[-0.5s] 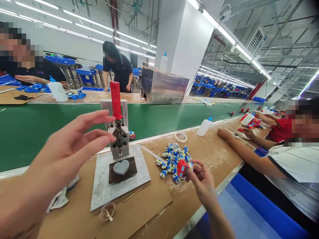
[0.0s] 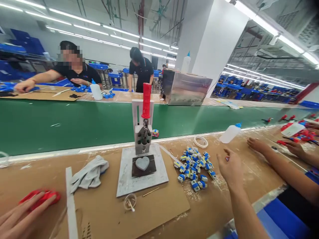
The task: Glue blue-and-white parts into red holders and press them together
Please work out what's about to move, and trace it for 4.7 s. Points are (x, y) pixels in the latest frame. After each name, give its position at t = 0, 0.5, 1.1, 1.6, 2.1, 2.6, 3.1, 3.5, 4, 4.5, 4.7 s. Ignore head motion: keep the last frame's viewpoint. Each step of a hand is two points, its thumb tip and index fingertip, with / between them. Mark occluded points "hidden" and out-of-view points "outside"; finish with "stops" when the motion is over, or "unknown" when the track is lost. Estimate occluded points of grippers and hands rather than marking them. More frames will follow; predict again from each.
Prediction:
red plastic holder: hidden (53, 205) (113, 173) (120, 186) (120, 193) (121, 194) (120, 192) (121, 192) (137, 197) (118, 190) (120, 190)
glue swab stick: (131, 205) (131, 205) (131, 205) (131, 205) (128, 197) (135, 190) (134, 195) (138, 192) (134, 183) (142, 179) (140, 181)
right hand: (218, 153)/(222, 149) (162, 162)/(164, 166) (187, 183)/(179, 178) (140, 217)/(129, 213) (132, 195)/(130, 203) (139, 188)/(138, 190) (137, 191)/(137, 195) (140, 188)/(142, 190) (139, 179)/(143, 178) (144, 175)/(151, 174) (142, 176)/(149, 176)

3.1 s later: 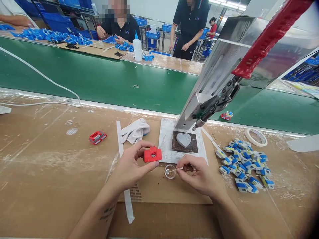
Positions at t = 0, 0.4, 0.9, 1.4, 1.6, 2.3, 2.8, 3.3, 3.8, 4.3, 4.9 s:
red plastic holder: (153, 155) (153, 155) (167, 166) (151, 153) (153, 154) (170, 169) (170, 168) (165, 167) (160, 159) (157, 155) (165, 162)
glue swab stick: (175, 170) (178, 168) (184, 163) (196, 163) (194, 165) (188, 166) (185, 165) (183, 165) (186, 167) (177, 170) (183, 164)
left hand: (158, 161)/(155, 149) (158, 160)/(155, 149) (172, 174)/(169, 159) (157, 151)/(152, 148) (153, 144)/(152, 151) (178, 179)/(177, 164) (178, 180)/(177, 164) (174, 175)/(172, 163) (167, 167)/(166, 156) (163, 161)/(164, 151) (170, 169)/(174, 158)
right hand: (179, 168)/(179, 172) (182, 165)/(184, 168) (192, 162)/(198, 163) (204, 162)/(209, 162) (201, 162)/(206, 164) (194, 165)/(200, 167) (190, 164)/(195, 168) (190, 165)/(196, 168) (188, 168)/(191, 171) (178, 169)/(177, 174) (188, 163)/(194, 165)

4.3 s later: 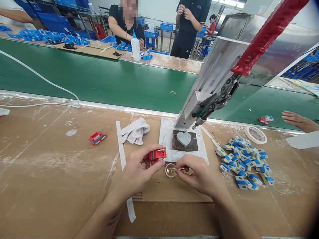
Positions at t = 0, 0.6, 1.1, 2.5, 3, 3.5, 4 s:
red plastic holder: (158, 154) (165, 161) (166, 162) (155, 155) (151, 148) (161, 156) (163, 157)
glue swab stick: (177, 169) (184, 163) (181, 164) (171, 173) (173, 175) stops
blue-and-white plastic part: hidden hidden hidden hidden (221, 150) (185, 160) (174, 161)
left hand: (164, 160)/(165, 150) (171, 168)/(174, 157) (171, 169)/(175, 158) (161, 161)/(156, 146) (158, 154)/(151, 140) (168, 165)/(163, 148) (161, 163)/(162, 158)
right hand: (178, 168)/(177, 173) (188, 161)/(194, 163) (185, 163)/(191, 165) (178, 179)/(172, 182) (222, 152)/(218, 149) (184, 166)/(184, 154) (170, 165)/(175, 160)

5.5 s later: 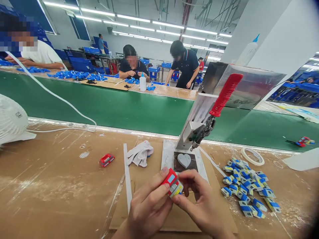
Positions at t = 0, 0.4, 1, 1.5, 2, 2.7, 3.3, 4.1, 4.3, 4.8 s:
red press lever: (226, 95) (226, 95) (248, 115) (214, 172) (198, 159) stops
red plastic holder: (170, 180) (176, 160) (189, 154) stops
red plastic holder: (106, 160) (106, 160) (106, 160) (106, 160) (106, 160) (144, 174) (158, 178) (169, 193) stops
glue swab stick: (175, 198) (175, 198) (175, 198) (175, 198) (175, 198) (173, 193) (180, 191) (183, 187) (182, 188) (180, 188)
blue-and-white plastic part: (176, 189) (181, 167) (188, 161) (189, 161) (186, 160) hidden hidden hidden hidden hidden
left hand: (167, 194)/(171, 186) (177, 168)/(175, 160) (188, 158)/(188, 152) (188, 159)/(188, 153) (177, 162)/(179, 148) (148, 179)/(147, 167) (159, 185)/(159, 174) (170, 199)/(171, 185) stops
right hand: (172, 195)/(178, 178) (184, 178)/(184, 167) (243, 108)/(244, 92) (218, 169)/(211, 156) (201, 161)/(195, 157) (176, 194)/(174, 200) (185, 187)/(189, 191) (189, 185)/(195, 190) (186, 185)/(192, 190) (186, 186)/(191, 192)

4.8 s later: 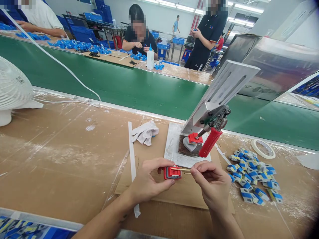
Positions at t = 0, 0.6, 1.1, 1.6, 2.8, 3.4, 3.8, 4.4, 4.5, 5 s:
red plastic holder: (172, 173) (168, 171) (165, 166) (164, 161) (168, 166) (166, 166) (164, 163) (162, 168) (175, 182) (174, 210)
glue swab stick: (185, 169) (186, 168) (190, 172) (181, 171) (182, 172) (184, 171) (178, 178) stops
blue-and-white plastic part: hidden hidden hidden hidden hidden hidden hidden (249, 164) (259, 179) (202, 199)
left hand: (172, 179)/(177, 166) (169, 176)/(174, 166) (167, 172)/(171, 163) (162, 166)/(166, 159) (165, 171)/(173, 165) (163, 170)/(172, 165) (162, 167)/(165, 159) (158, 165)/(154, 145) (168, 182)/(161, 155) (166, 212)/(164, 181)
right hand: (192, 169)/(197, 174) (194, 169)/(198, 175) (197, 171)/(203, 176) (185, 170)/(186, 178) (189, 171)/(195, 176) (193, 170)/(199, 177) (199, 179)/(201, 173) (246, 167)/(235, 158) (261, 181)/(254, 165) (209, 211)/(206, 187)

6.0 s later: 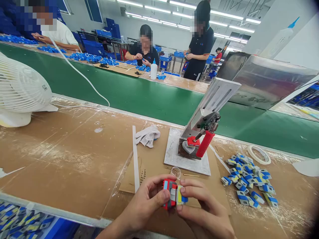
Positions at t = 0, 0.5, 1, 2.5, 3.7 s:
red press lever: (205, 144) (205, 144) (214, 150) (220, 84) (212, 155)
red plastic holder: (170, 195) (168, 179) (182, 147) hidden (192, 141)
blue-and-white plastic part: (181, 195) (172, 191) (180, 152) hidden hidden
left hand: (170, 193)/(176, 181) (181, 200)/(176, 166) (177, 157)/(192, 154) unknown
right hand: (184, 209)/(176, 212) (182, 208)/(185, 201) (224, 189)/(208, 168) outside (234, 161)/(237, 144)

